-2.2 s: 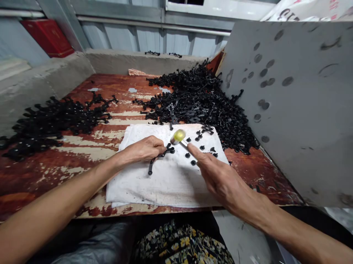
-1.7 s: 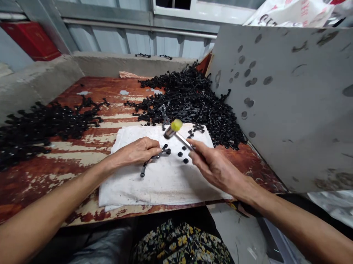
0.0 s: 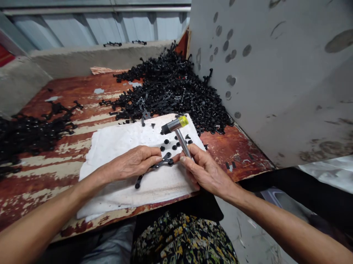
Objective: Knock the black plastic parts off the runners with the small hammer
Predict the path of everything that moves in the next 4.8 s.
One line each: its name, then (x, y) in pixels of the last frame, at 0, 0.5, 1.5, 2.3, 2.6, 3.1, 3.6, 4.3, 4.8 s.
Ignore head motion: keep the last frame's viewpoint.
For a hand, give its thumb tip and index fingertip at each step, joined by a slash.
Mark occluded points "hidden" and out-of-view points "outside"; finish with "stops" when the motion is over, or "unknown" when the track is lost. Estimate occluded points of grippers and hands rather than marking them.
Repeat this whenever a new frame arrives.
black plastic cross-shaped runner: (156, 164) (160, 164) (161, 158) stops
left hand: (163, 158)/(153, 166) (162, 159)/(157, 166) (163, 151)/(156, 160) (163, 150)/(156, 159) (162, 150)/(156, 159) (160, 153)/(157, 161) stops
right hand: (180, 155)/(179, 160) (182, 159)/(178, 162) (182, 157)/(175, 158) (182, 157)/(175, 158) (183, 157)/(176, 159) (188, 156)/(182, 160) (202, 171)/(182, 148) (204, 174)/(184, 148) (200, 169)/(183, 148)

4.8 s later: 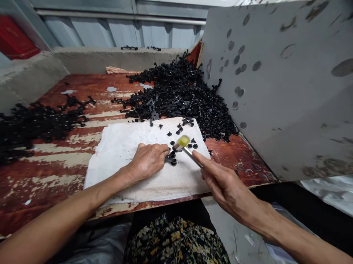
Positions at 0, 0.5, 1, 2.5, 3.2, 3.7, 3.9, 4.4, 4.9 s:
small hammer with yellow tip: (192, 156) (189, 150) (195, 152) (193, 150) (183, 149) (184, 148) (184, 149) (199, 154) (209, 155)
black plastic cross-shaped runner: (168, 158) (168, 162) (165, 164) (161, 163) (160, 165) (159, 164) (169, 178) (170, 172) (171, 159)
left hand: (164, 152)/(162, 161) (164, 150)/(163, 148) (164, 152)/(158, 160) (165, 153)/(158, 159) (163, 154)/(156, 161) (166, 155)/(155, 164) (176, 165)/(162, 174) (175, 161)/(166, 175) (177, 153)/(175, 162)
right hand: (205, 172)/(190, 149) (179, 159)/(184, 160) (186, 160)/(187, 167) (195, 161)/(185, 141) (196, 164)/(180, 141) (190, 160)/(178, 142) (178, 158)/(179, 158) (189, 159)/(194, 163) (202, 159)/(200, 169)

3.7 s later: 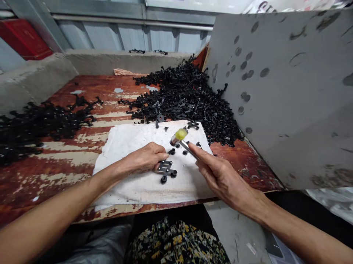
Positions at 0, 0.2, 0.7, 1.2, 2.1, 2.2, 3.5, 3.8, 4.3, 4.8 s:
small hammer with yellow tip: (191, 151) (190, 152) (206, 157) (216, 160) (217, 161) (216, 160) (209, 149) (201, 152) (209, 156) (213, 153)
black plastic cross-shaped runner: (165, 166) (176, 180) (177, 175) (177, 162) (180, 162) (179, 162) (174, 159) (174, 159) hidden hidden
left hand: (172, 157)/(161, 166) (182, 167)/(169, 177) (182, 164)/(172, 177) (183, 156)/(181, 165) (185, 157)/(181, 166) (184, 156)/(180, 164) (184, 158)/(170, 162) (184, 158)/(170, 164) (87, 92)/(78, 95) (156, 110)/(153, 102)
right hand: (197, 163)/(185, 145) (185, 161)/(186, 161) (196, 162)/(200, 167) (209, 163)/(206, 173) (211, 163)/(207, 172) (211, 163)/(207, 173) (218, 170)/(207, 144) (216, 169)/(202, 148) (209, 156)/(206, 146) (212, 154)/(209, 150)

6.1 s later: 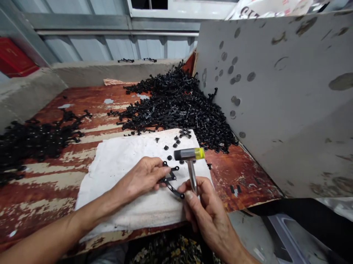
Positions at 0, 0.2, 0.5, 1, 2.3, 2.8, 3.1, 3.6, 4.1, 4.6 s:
small hammer with yellow tip: (194, 182) (202, 175) (203, 174) (203, 175) (201, 176) (189, 155) (184, 158) (181, 159) (181, 162) (186, 168)
black plastic cross-shaped runner: (168, 178) (163, 166) (162, 164) (162, 164) (162, 165) (162, 165) (163, 165) (163, 166) (163, 167) (176, 198)
left hand: (174, 168)/(164, 178) (167, 157)/(159, 169) (166, 155)/(161, 164) (166, 155)/(160, 163) (167, 157)/(161, 166) (164, 157)/(160, 164) (166, 158)/(161, 166) (163, 159)/(160, 168) (165, 160)/(158, 170) (182, 190)/(178, 197)
right hand: (188, 189)/(183, 190) (197, 179)/(193, 183) (197, 180)/(195, 181) (196, 180)/(195, 181) (197, 182)/(192, 183) (201, 177)/(186, 152) (199, 177)/(182, 155) (203, 178)/(184, 153) (200, 178)/(184, 154) (181, 177)/(184, 175)

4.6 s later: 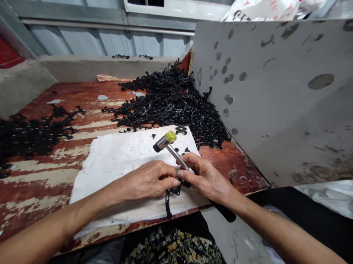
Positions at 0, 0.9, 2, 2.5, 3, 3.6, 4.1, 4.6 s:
small hammer with yellow tip: (182, 161) (203, 157) (203, 157) (204, 158) (200, 157) (196, 157) (195, 158) (210, 164)
black plastic cross-shaped runner: (173, 190) (170, 157) (170, 157) (169, 156) (169, 156) (169, 157) (169, 158) (166, 160)
left hand: (179, 182)/(175, 189) (173, 151)/(170, 156) (172, 151)/(170, 154) (171, 151)/(169, 151) (171, 151)/(168, 152) (171, 151)/(167, 152) (171, 152)/(167, 153) (172, 154)/(166, 153)
right hand: (177, 169)/(180, 168) (199, 162)/(198, 163) (198, 161)/(195, 162) (210, 173)/(201, 148) unknown

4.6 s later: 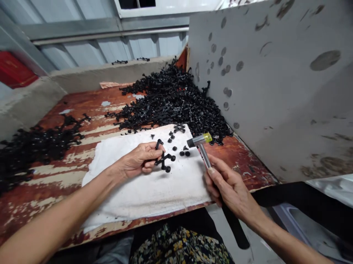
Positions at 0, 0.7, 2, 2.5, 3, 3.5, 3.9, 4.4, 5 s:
small hammer with yellow tip: (206, 161) (210, 163) (210, 164) (210, 163) (186, 155) (195, 160) (217, 165) stops
black plastic cross-shaped runner: (162, 159) (156, 163) (162, 160) (161, 159) (161, 159) (161, 160) (173, 169) (176, 166) (175, 166)
left hand: (167, 153)/(163, 152) (158, 168)/(154, 164) (164, 152)/(159, 155) (164, 153)/(160, 157) (163, 154)/(158, 153) (163, 154)/(159, 155) (180, 160)/(176, 168) (182, 157)/(177, 168) (181, 156)/(175, 167)
right hand: (207, 166)/(201, 153) (209, 169)/(203, 156) (208, 170)/(202, 159) (208, 170)/(202, 159) (204, 178)/(185, 151) (203, 176)/(190, 152) (214, 169)/(211, 159) stops

